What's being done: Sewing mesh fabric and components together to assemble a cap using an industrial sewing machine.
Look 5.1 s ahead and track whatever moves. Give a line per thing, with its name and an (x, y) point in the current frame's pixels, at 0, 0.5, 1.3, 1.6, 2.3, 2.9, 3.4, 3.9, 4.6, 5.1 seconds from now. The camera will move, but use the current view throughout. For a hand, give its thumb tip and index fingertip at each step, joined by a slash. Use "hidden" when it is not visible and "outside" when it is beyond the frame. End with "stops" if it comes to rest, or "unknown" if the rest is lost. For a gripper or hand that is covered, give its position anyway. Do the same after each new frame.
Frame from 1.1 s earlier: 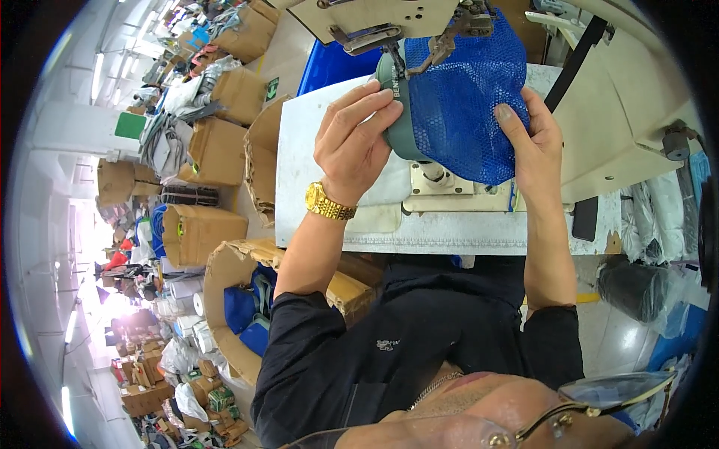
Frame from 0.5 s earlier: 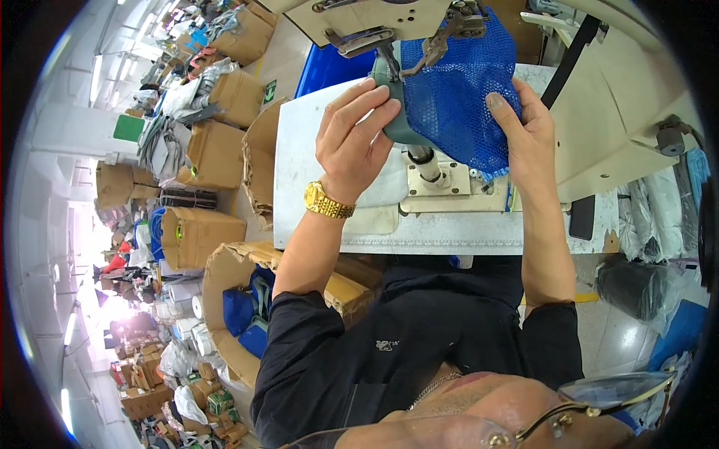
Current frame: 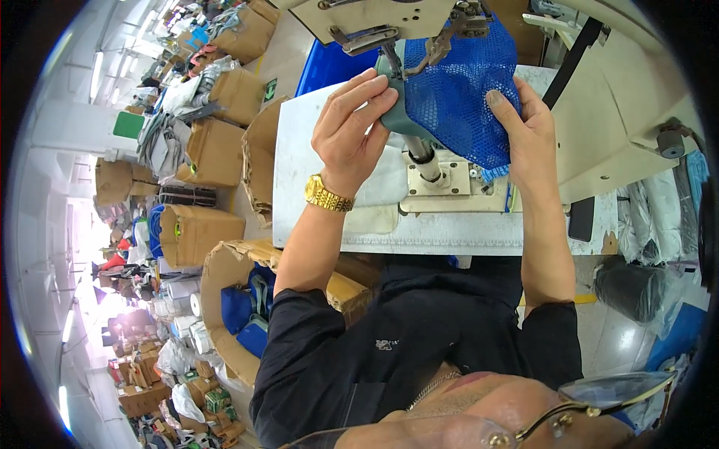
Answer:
blue mesh cap with gray-green trim: (452, 90) (452, 100) (441, 101) (445, 135) (429, 147) (404, 151) (391, 148) (378, 142) (378, 133) (393, 126)
left hand: (383, 107)/(393, 94) (399, 113)/(400, 100) (410, 124)/(408, 108) (414, 131)/(391, 104) (387, 103)/(383, 80) (377, 83)/(379, 69) (389, 101)/(377, 68) (384, 99)/(380, 57) (387, 98)/(383, 49) (391, 87)/(382, 64)
right hand: (488, 94)/(486, 74) (493, 132)/(490, 114) (457, 124)/(475, 101) (446, 107)/(449, 87) (442, 118)/(433, 103) (426, 133)/(431, 81) (410, 139)/(422, 81) (397, 136)/(418, 75) (400, 118)/(411, 64) (412, 99)/(416, 55)

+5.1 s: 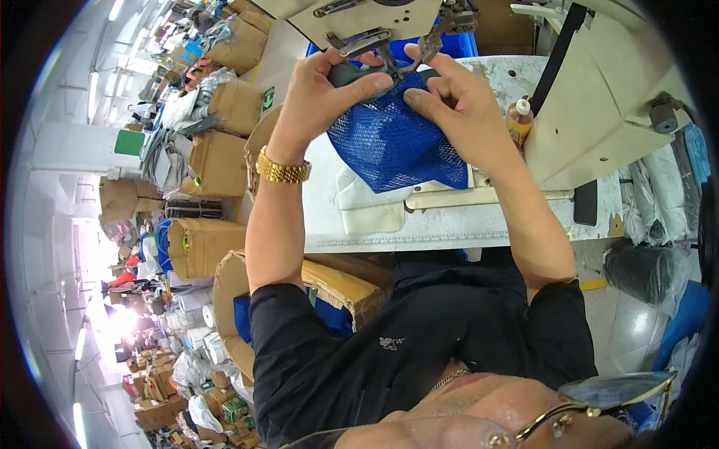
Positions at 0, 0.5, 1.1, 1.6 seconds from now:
blue mesh cap with gray-green trim: (393, 126) (409, 121) (404, 115) (403, 112)
right hand: (409, 98)/(410, 54) (418, 85)/(412, 56) (419, 97)/(424, 83) (410, 89)/(416, 73)

